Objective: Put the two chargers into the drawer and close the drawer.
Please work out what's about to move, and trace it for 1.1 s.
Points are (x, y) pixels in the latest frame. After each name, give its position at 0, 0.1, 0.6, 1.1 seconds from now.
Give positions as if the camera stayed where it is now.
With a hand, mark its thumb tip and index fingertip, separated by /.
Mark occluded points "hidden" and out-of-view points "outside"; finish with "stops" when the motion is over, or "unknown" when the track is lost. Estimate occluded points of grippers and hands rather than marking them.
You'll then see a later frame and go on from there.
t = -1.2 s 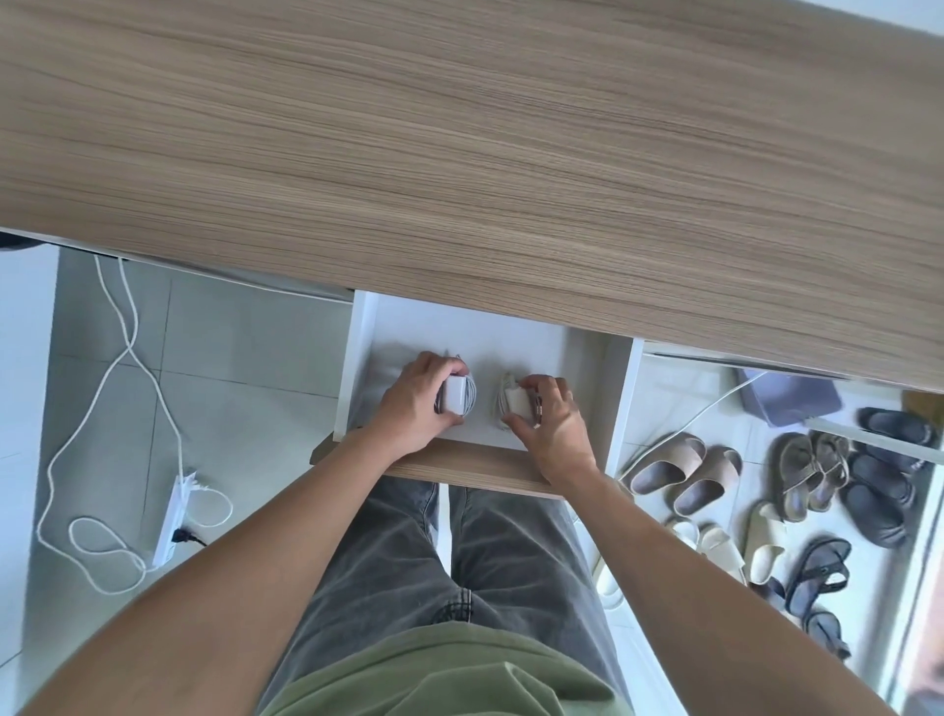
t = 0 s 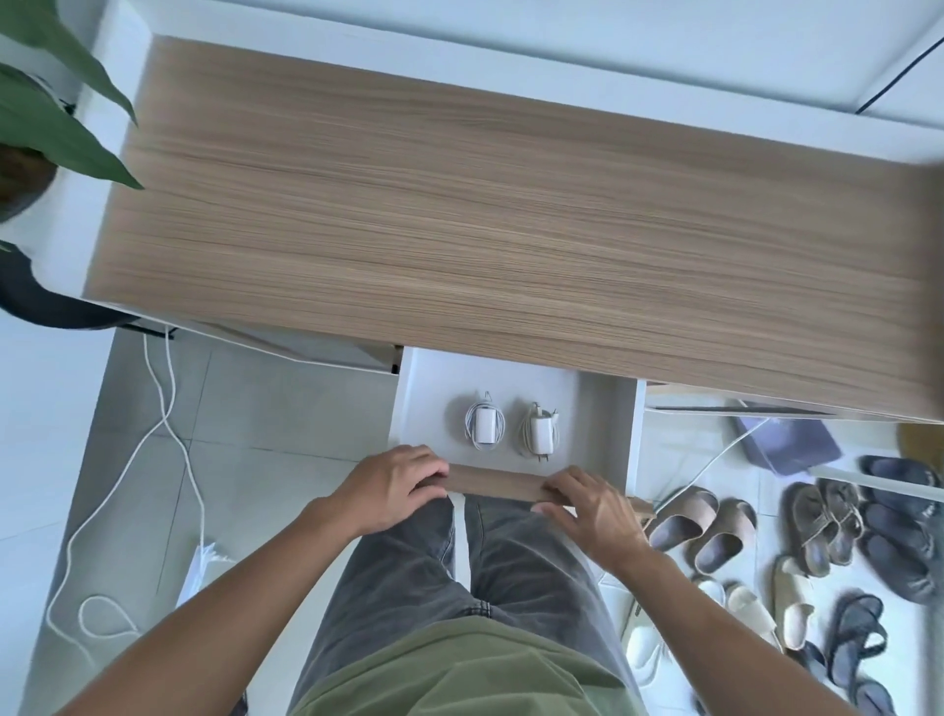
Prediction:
white drawer with wooden front: (512, 428) (515, 418) (525, 374) hidden
left hand: (445, 485)/(445, 471) (446, 463)/(445, 451) (463, 390)/(467, 301) (462, 359)/(461, 298)
right hand: (534, 500)/(547, 490) (538, 479)/(552, 471) (570, 406)/(601, 327) (587, 371)/(608, 321)

